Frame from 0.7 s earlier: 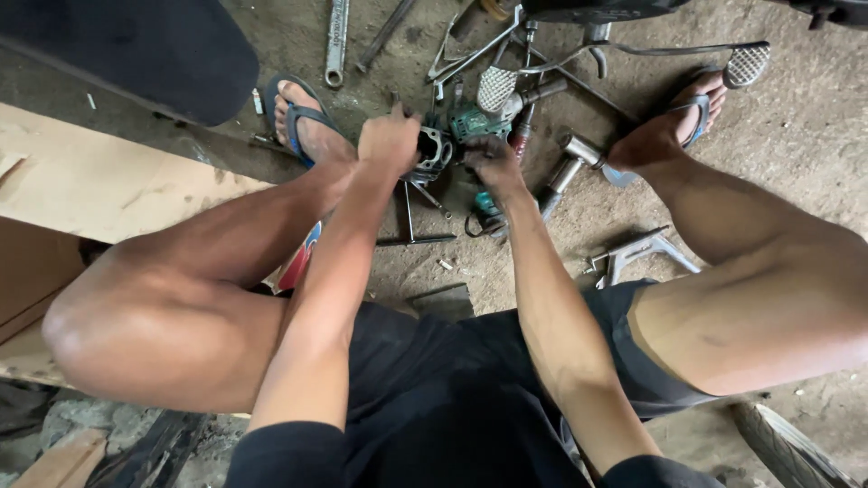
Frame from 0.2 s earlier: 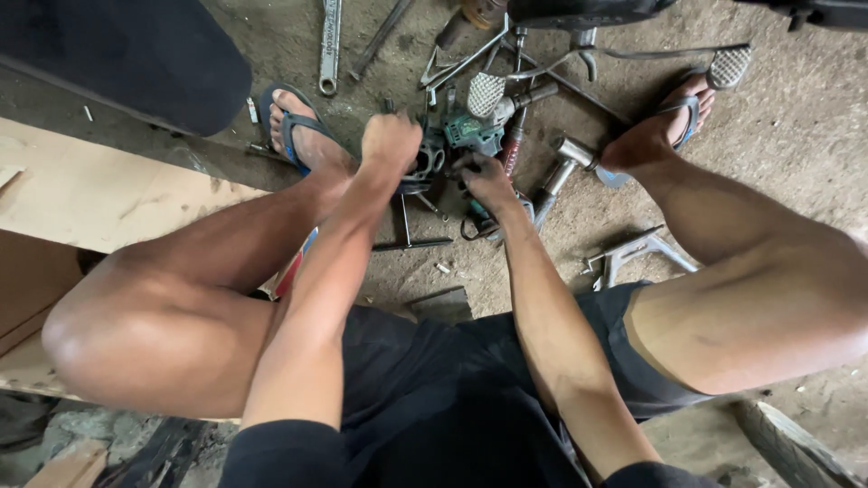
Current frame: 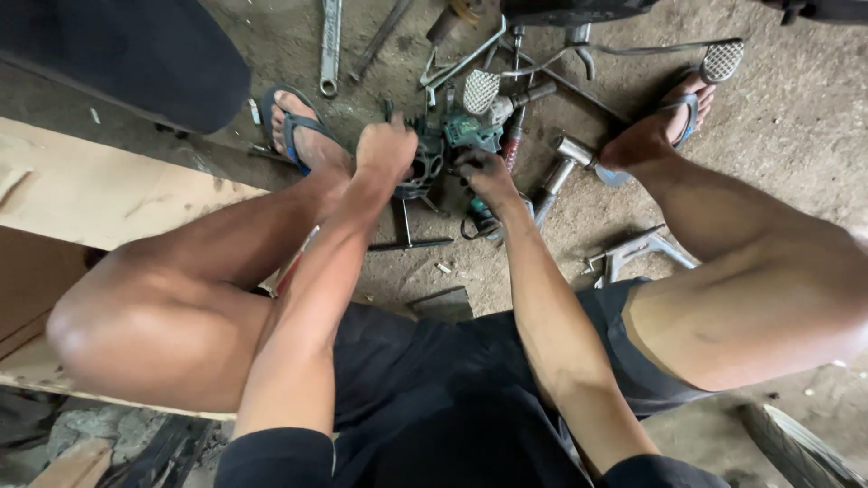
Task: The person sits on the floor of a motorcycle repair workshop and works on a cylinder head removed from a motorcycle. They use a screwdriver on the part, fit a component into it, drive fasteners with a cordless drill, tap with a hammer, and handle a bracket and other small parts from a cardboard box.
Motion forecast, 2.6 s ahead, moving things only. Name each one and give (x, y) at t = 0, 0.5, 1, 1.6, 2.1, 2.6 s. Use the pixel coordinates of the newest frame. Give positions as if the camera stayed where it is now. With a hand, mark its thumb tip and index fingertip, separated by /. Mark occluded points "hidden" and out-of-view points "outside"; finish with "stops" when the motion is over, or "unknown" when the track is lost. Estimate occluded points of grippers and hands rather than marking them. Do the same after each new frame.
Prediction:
metal cylinder head: (419, 165) (412, 156) (446, 161) (465, 170) stops
small dark engine component: (467, 164) (482, 155) (540, 142) (494, 185) (482, 184) (475, 189)
left hand: (398, 137)/(396, 138) (392, 163)/(378, 154) (458, 175)/(446, 181) (467, 179)/(458, 198) (468, 181)/(465, 187) (464, 185)/(462, 191)
right hand: (462, 171)/(458, 162) (461, 155)/(471, 144) (510, 150)/(531, 127) (482, 192)/(485, 179) (476, 187)/(481, 176) (471, 184)/(475, 179)

